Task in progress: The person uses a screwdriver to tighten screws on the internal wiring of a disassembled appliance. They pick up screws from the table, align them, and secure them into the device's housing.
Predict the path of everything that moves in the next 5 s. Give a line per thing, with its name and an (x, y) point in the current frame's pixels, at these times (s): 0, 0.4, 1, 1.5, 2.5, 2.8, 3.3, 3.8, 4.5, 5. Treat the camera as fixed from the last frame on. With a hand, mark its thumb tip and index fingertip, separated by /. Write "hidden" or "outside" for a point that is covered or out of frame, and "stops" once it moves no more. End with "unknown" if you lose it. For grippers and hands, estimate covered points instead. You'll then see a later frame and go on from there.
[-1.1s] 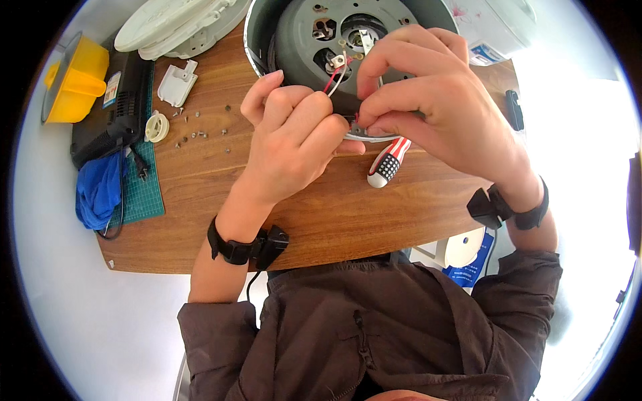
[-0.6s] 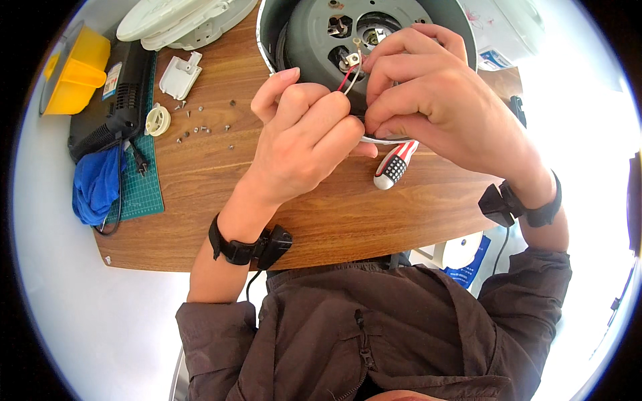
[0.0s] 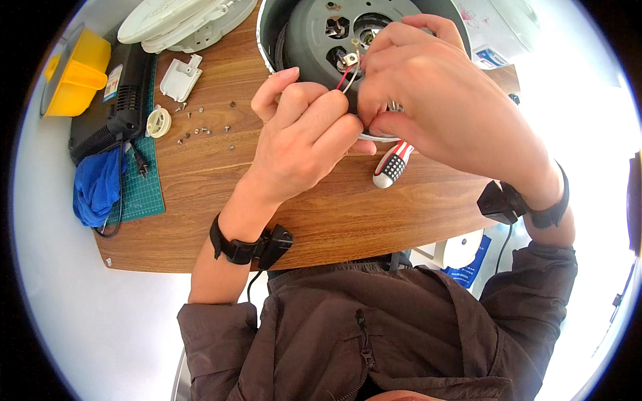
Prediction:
American flag pattern screwdriver: (393, 163) (393, 163) (393, 163) (393, 163) (425, 179) (574, 190) (514, 123) (506, 127) (492, 189) (497, 167)
left hand: (376, 144)/(341, 130) (370, 136)/(341, 128) (365, 142)/(339, 124) (365, 138)/(336, 126) (367, 142)/(341, 127) (369, 138)/(342, 129) (371, 144)/(345, 128) stops
right hand: (381, 108)/(382, 113) (388, 112)/(399, 122) (379, 119)/(379, 124) (377, 113)/(377, 111) (430, 195)/(418, 171) (579, 215)/(612, 154) (509, 133)/(556, 73) (512, 138)/(580, 65) (492, 232)/(530, 166) (485, 201)/(500, 117)

